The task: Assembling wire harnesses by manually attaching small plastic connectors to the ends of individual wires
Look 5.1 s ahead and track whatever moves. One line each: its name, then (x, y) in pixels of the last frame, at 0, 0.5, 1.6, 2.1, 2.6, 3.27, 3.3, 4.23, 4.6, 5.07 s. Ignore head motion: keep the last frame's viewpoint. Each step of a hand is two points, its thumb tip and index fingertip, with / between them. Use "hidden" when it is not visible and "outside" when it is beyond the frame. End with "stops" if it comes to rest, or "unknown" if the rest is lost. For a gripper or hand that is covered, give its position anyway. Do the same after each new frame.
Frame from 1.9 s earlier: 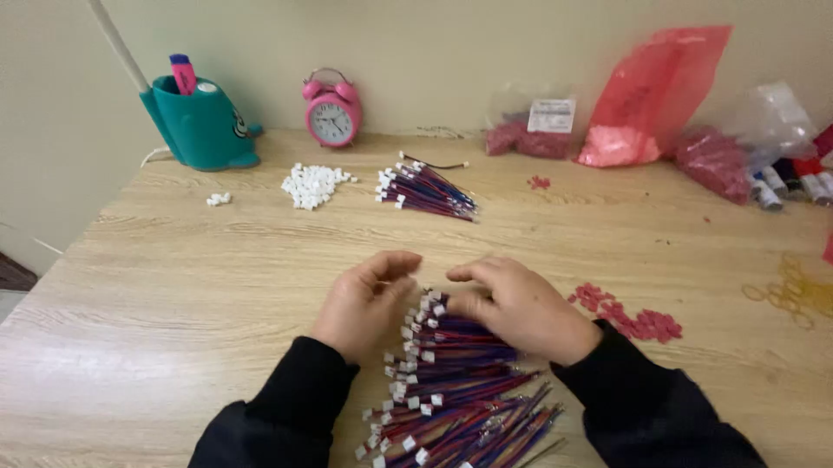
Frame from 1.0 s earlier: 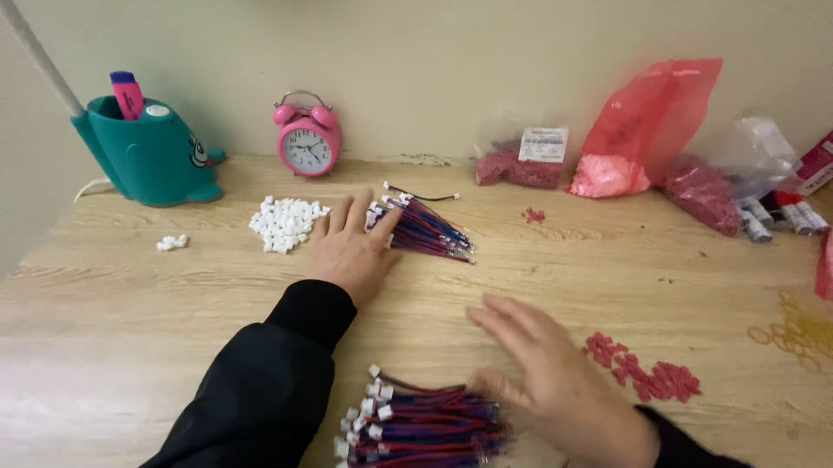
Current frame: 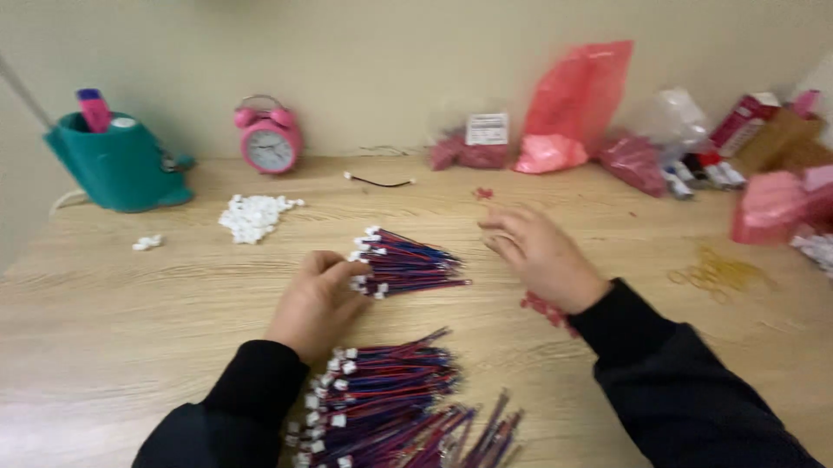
large pile of wires with white connectors: (388, 409) (388, 409) (413, 434) (327, 426) (158, 419) stops
single wire harness: hidden hidden (434, 323) (434, 323) (434, 323) (409, 336) (406, 337) (416, 341) (420, 343) (425, 346)
left hand: (365, 305)/(370, 271) (387, 305)/(386, 289) outside/(477, 390) outside/(340, 365) (362, 349)/(365, 313) (380, 342)/(382, 333) (379, 344)/(381, 335) (389, 342)/(393, 334) (393, 340)/(385, 326) (394, 345)/(390, 322)
right hand: (488, 235)/(475, 222) (524, 303)/(528, 299) (485, 284)/(463, 282) (469, 303)/(457, 290) (448, 286)/(440, 273) (430, 320)/(425, 302) (428, 323)/(423, 305) (400, 349)/(400, 337) (402, 351)/(395, 341) (404, 352)/(393, 345)

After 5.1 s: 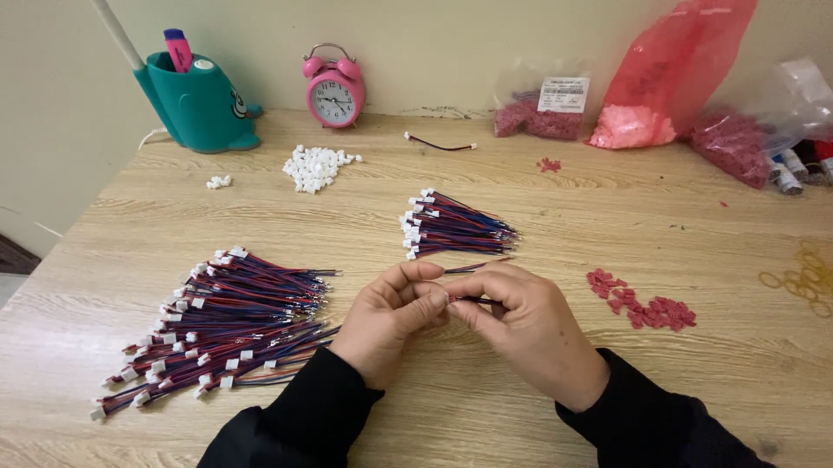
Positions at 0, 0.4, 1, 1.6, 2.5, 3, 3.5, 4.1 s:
single wire harness: (474, 300) (471, 299) (375, 271) hidden hidden hidden hidden hidden
single wire harness: (471, 266) (471, 266) (451, 274) (439, 290) (473, 278) (471, 281) (470, 289) (466, 291)
left hand: (440, 298)/(438, 276) (443, 302)/(441, 272) (327, 257)/(344, 234) (421, 291)/(426, 279) stops
right hand: (451, 304)/(441, 296) (453, 307)/(443, 298) (469, 260)/(468, 247) (456, 290)/(462, 292) (590, 284)/(577, 281) (594, 283)/(583, 278) (577, 293)/(584, 299) (560, 282)/(558, 274)

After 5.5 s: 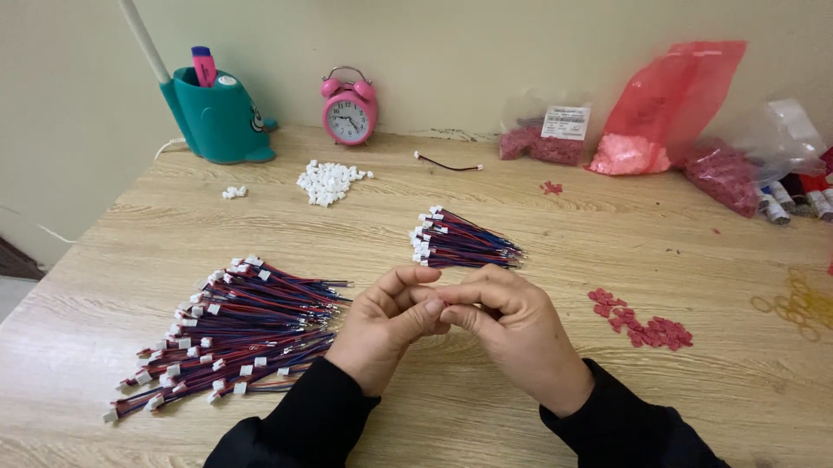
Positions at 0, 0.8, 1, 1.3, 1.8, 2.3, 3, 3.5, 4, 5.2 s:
single wire harness: (436, 300) (444, 311) (447, 317) (446, 315) (469, 340) stops
single wire harness: hidden hidden hidden hidden hidden (441, 280) (484, 315) (472, 305) (474, 292) (435, 296)
left hand: (436, 303)/(434, 279) (441, 313)/(433, 273) (446, 318)/(439, 269) (448, 320)/(442, 269) (423, 323)/(426, 281) (422, 286)/(422, 269) (448, 314)/(451, 303) (433, 299)/(439, 288) (433, 293)/(436, 281) (430, 294)/(427, 272)
right hand: (442, 312)/(436, 298) (451, 312)/(436, 309) (451, 319)/(445, 314) (446, 318)/(448, 313) (453, 268)/(460, 258) (462, 283)/(468, 280) (593, 319)/(578, 317) (572, 342)/(575, 341) (532, 302)/(527, 295) (439, 296)/(425, 290)

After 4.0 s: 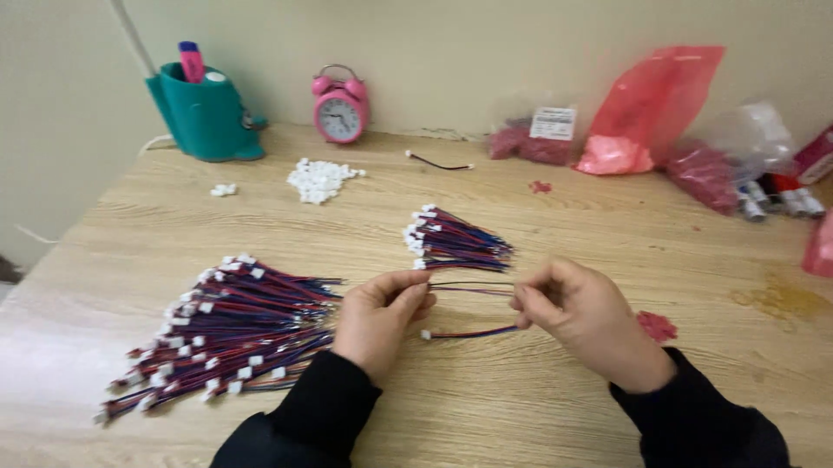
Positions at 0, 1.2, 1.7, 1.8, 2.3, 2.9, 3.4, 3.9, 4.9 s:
single wire harness: (466, 287) (428, 291) (428, 290) (429, 289) (435, 304) (452, 326) (479, 336) stops
single wire harness: hidden hidden hidden hidden hidden hidden hidden (432, 255) (448, 283)
left hand: (426, 288)/(429, 276) (424, 289)/(421, 267) (420, 290)/(415, 268) (421, 288)/(418, 267) (435, 303)/(431, 272) (412, 271)/(413, 257) (429, 260)/(421, 260) (423, 275)/(414, 264) (433, 286)/(439, 276)
right hand: (523, 295)/(519, 289) (434, 290)/(420, 284) (432, 296)/(424, 292) (428, 290)/(420, 289) (435, 302)/(428, 294) (459, 316)/(453, 312) (601, 292)/(591, 301) (596, 289)/(594, 297) (467, 285)/(465, 281)

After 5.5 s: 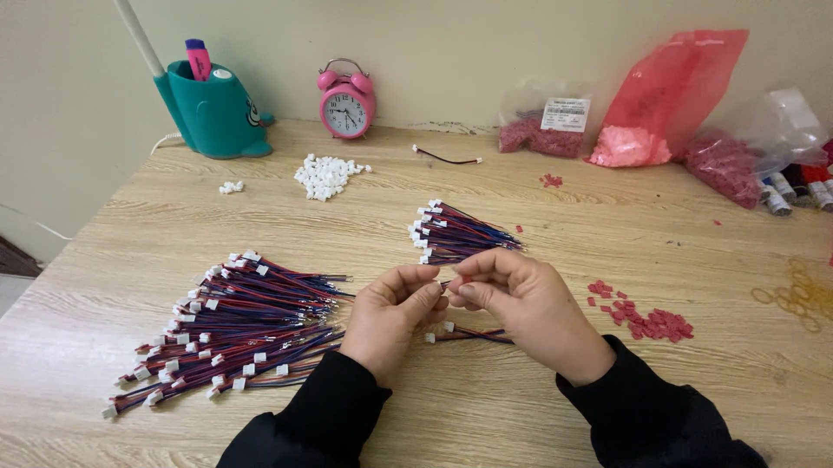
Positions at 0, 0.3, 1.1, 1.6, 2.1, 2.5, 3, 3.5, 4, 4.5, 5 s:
single wire harness: (448, 283) (456, 286) (456, 296) (454, 298) (461, 303) (473, 317) (509, 336) stops
single wire harness: hidden hidden hidden hidden hidden hidden hidden (472, 254) (477, 254) (456, 260) (465, 271)
small red plastic clip: (518, 229) (518, 229) (518, 229) (518, 229) (518, 229) (518, 229) (518, 229) (504, 239) (487, 250) (468, 263) (458, 272)
left hand: (438, 287)/(436, 271) (440, 288)/(436, 271) (441, 294)/(436, 265) (438, 294)/(432, 265) (457, 302)/(450, 263) (413, 274)/(414, 256) (424, 272)/(419, 267) (428, 261)/(428, 253) (428, 258)/(434, 247) (442, 266)/(442, 257) (444, 271)/(441, 257)
right hand: (459, 290)/(455, 270) (456, 286)/(450, 277) (448, 300)/(441, 288) (447, 299)/(433, 285) (453, 306)/(447, 296) (460, 316)/(452, 303) (535, 224)/(534, 221) (518, 227)/(522, 230) (531, 228)/(515, 211) (469, 274)/(463, 254) (454, 279)/(448, 269)

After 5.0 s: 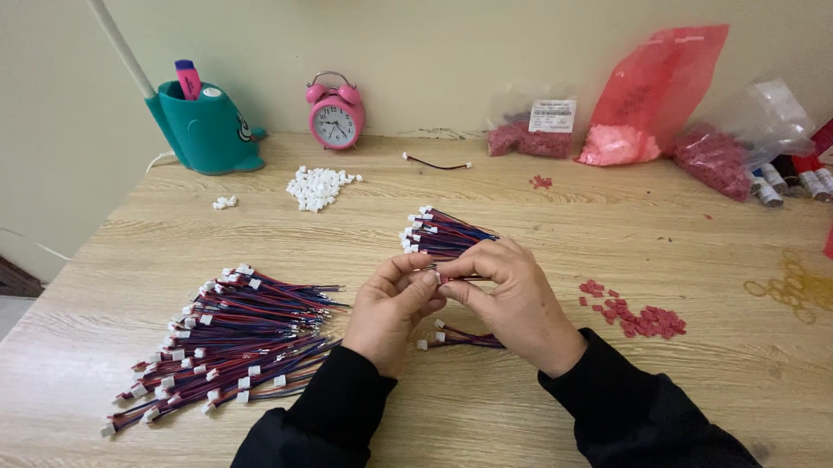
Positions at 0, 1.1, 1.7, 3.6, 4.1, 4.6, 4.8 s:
left hand: (432, 277)/(428, 263) (438, 289)/(426, 256) (447, 290)/(439, 260) (224, 221)/(207, 154) unknown

